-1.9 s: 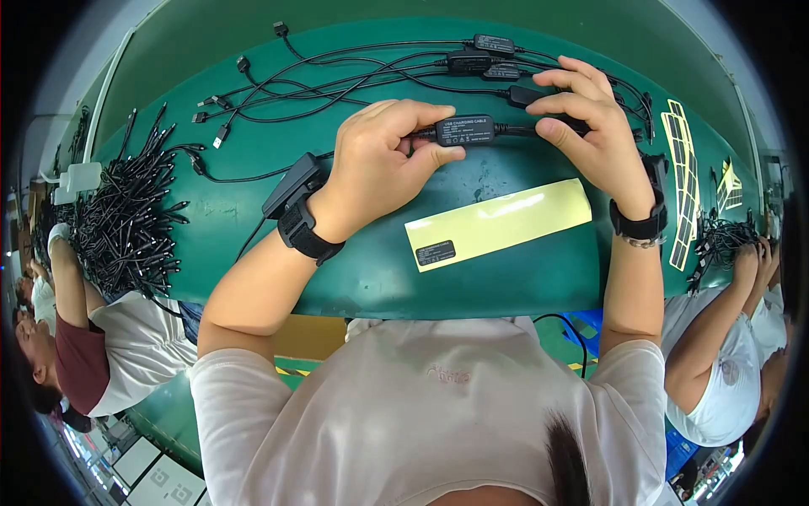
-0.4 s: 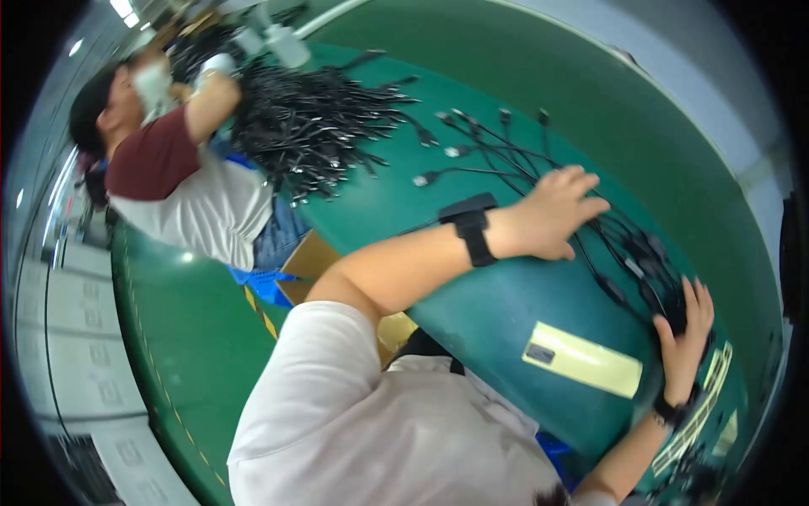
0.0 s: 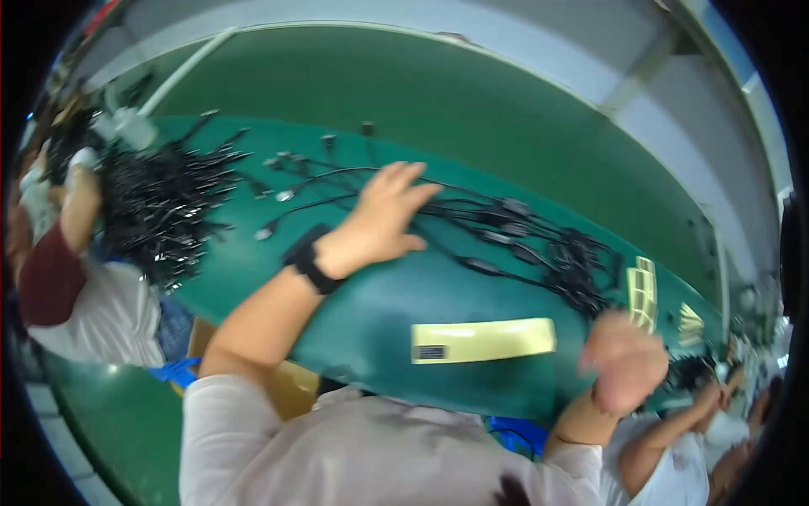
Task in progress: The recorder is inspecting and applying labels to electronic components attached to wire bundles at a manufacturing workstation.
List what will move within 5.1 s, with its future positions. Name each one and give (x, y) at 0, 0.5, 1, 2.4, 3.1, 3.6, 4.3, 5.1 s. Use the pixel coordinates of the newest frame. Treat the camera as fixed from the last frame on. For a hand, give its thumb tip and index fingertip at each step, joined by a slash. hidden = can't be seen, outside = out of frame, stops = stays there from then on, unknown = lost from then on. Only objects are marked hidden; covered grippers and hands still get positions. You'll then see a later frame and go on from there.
yellow backing strip: (483, 340) (483, 340) (483, 340) (503, 296) (505, 307) (491, 305) (506, 312) (472, 308)
black printed label: (431, 353) (431, 353) hidden (477, 302) (488, 316) (493, 319) (499, 322) (567, 315)
left hand: (415, 241)/(435, 187) (445, 301)/(480, 254) (449, 365)/(490, 322) (480, 288)/(470, 300) (481, 300)/(476, 311) (483, 314)/(482, 299) (515, 299)/(495, 317) (402, 311)/(408, 314)

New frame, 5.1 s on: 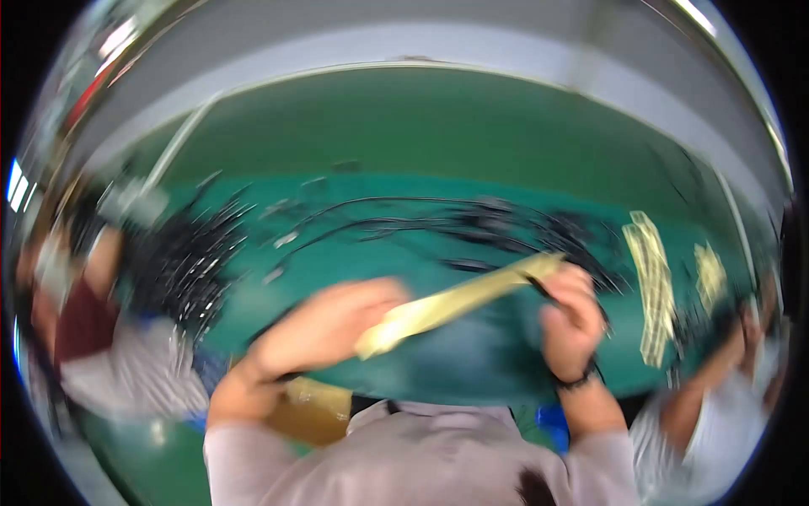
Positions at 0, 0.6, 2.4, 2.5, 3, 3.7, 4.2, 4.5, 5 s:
yellow backing strip: (455, 301) (302, 398) hidden hidden hidden hidden hidden hidden hidden
black printed label: (537, 286) (588, 241) (581, 181) (583, 178) (558, 194) (633, 107) (618, 57) outside (447, 10)
black USB charging cable with inline box: (647, 207) (647, 207) (647, 207) (647, 207) (647, 207) (627, 138) (592, 98) (482, 113) (420, 158)
left hand: (393, 317)/(401, 318) (278, 422)/(286, 426) unknown
right hand: (545, 307)/(548, 291) (605, 252)/(593, 239) (596, 196)/(589, 184) (599, 193)/(592, 181) (569, 225)/(573, 217) (622, 141)/(635, 112) (610, 111)/(623, 85) (484, 84)/(511, 19) (408, 165)/(431, 39)

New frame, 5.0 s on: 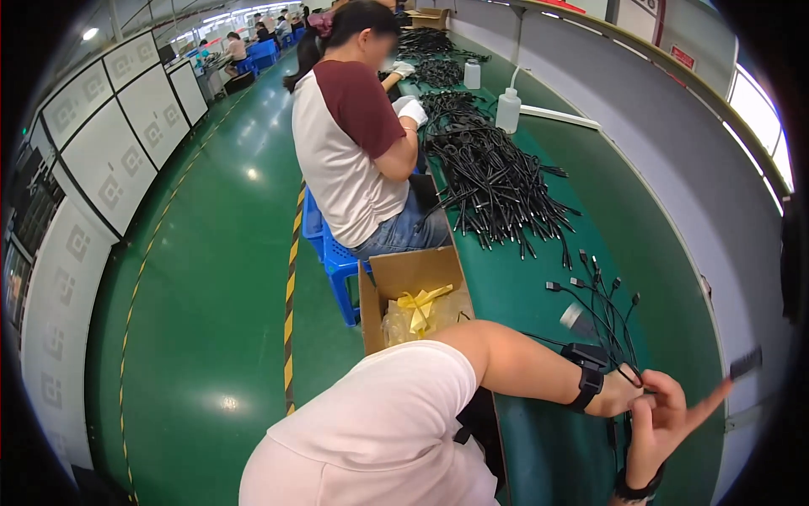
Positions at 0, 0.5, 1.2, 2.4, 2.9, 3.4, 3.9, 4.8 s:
black printed label: (746, 363) (711, 415) hidden (666, 428) (664, 424) (660, 423) (661, 437) (595, 422)
black USB charging cable with inline box: (640, 386) (647, 425) (645, 444) (602, 447) (605, 433) (605, 433) (603, 437) (606, 408)
left hand: (624, 400)/(622, 401) (632, 424)/(661, 406) (547, 406)/(575, 406) (597, 437)/(607, 432) (589, 443)/(594, 434) (592, 440)/(600, 431) (589, 441)/(596, 431) (582, 416)/(600, 406)
right hand: (645, 397)/(727, 361) (637, 461)/(698, 424) (677, 479)/(723, 466) (600, 459)/(637, 442) (605, 440)/(661, 429) (596, 438)/(657, 425) (604, 429)/(659, 419) (601, 429)/(602, 428)

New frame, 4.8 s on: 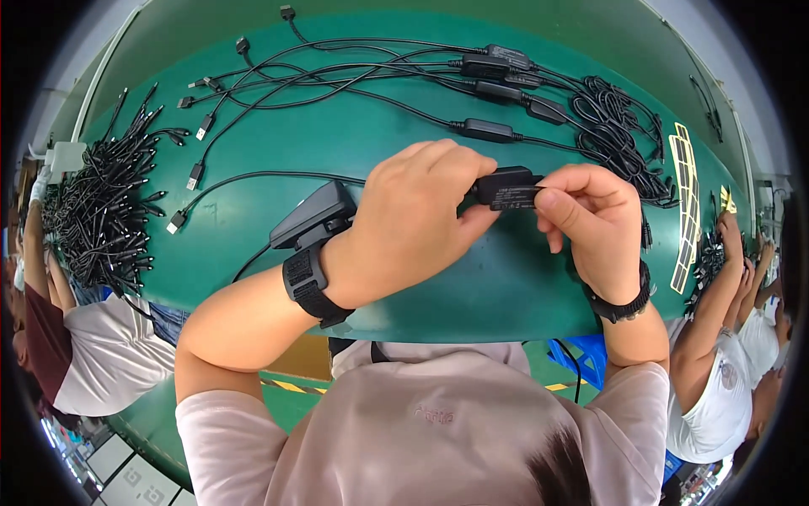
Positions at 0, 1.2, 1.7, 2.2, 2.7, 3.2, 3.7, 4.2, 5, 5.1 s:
black printed label: (514, 197) (502, 195) (499, 193) (499, 192) (504, 188) stops
right hand: (536, 194)/(534, 187) (526, 190)/(522, 185) (523, 190)/(520, 186) (526, 193)/(532, 180) (548, 195)/(539, 180) (552, 193)/(538, 178) (551, 191)/(540, 175) (547, 195)/(538, 176) (545, 193)/(539, 161) (551, 188)/(550, 155)

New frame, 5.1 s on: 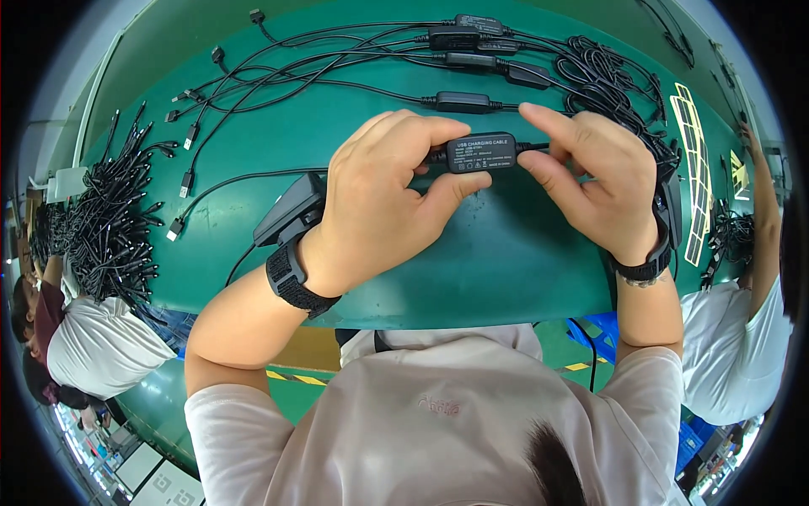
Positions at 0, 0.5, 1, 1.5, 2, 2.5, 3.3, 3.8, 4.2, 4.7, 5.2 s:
black printed label: (483, 153) (490, 161) (487, 154) (472, 135) (466, 123) (450, 93) (447, 90) (455, 81) (491, 45) (481, 42) (481, 42)
black USB charging cable with inline box: (482, 153) (489, 161) (485, 154) (471, 136) (466, 122) (448, 91) (445, 84) (454, 79) (491, 45) (481, 42) (481, 42)
left hand: (470, 176)/(461, 130) (476, 178)/(469, 142) (471, 176)/(465, 132) (466, 157)/(447, 122) (455, 145)/(443, 106) (442, 121)/(429, 82) (436, 112)/(424, 72) (442, 102)/(434, 60) (447, 60)/(454, 5) (427, 107)/(436, 53) (418, 121)/(420, 73)
right hand: (534, 155)/(526, 118) (491, 191)/(522, 146) (513, 135)/(520, 145) (514, 143)/(516, 126) (557, 138)/(554, 74) (629, 144)/(620, 79) (584, 154)/(578, 118) (634, 138)/(627, 105) (630, 106)/(627, 66) (689, 190)/(700, 201) (696, 183)/(704, 183)

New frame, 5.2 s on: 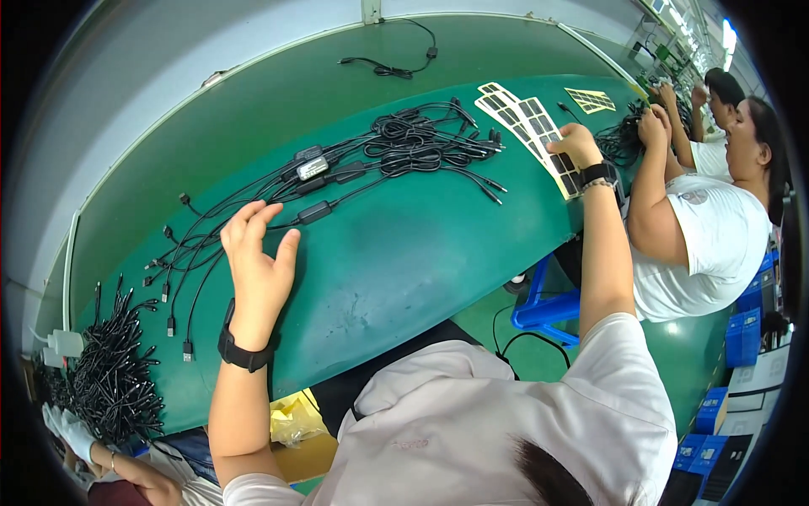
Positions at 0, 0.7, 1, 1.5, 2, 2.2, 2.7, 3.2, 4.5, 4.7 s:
yellow sheet of black labels: (549, 144) (537, 143) (556, 149) (320, 227) (281, 263) (276, 267) (278, 270) (275, 280) (271, 288) (279, 292)
left hand: (291, 236)/(278, 207) (297, 240)/(285, 212) (300, 241)/(289, 213) (301, 227)/(296, 199) (335, 247)/(329, 211) (332, 249)/(323, 222) (329, 244)/(322, 238) (329, 242)/(322, 247) (331, 239)/(325, 242) (330, 233)/(333, 238)
right hand: (551, 144)/(558, 138) (542, 149)/(557, 144) (556, 139)/(566, 137) (369, 199)/(339, 173) (354, 226)/(348, 194) (351, 235)/(341, 200) (351, 223)/(340, 210) (350, 230)/(343, 217) (357, 224)/(338, 217) (359, 220)/(337, 217)

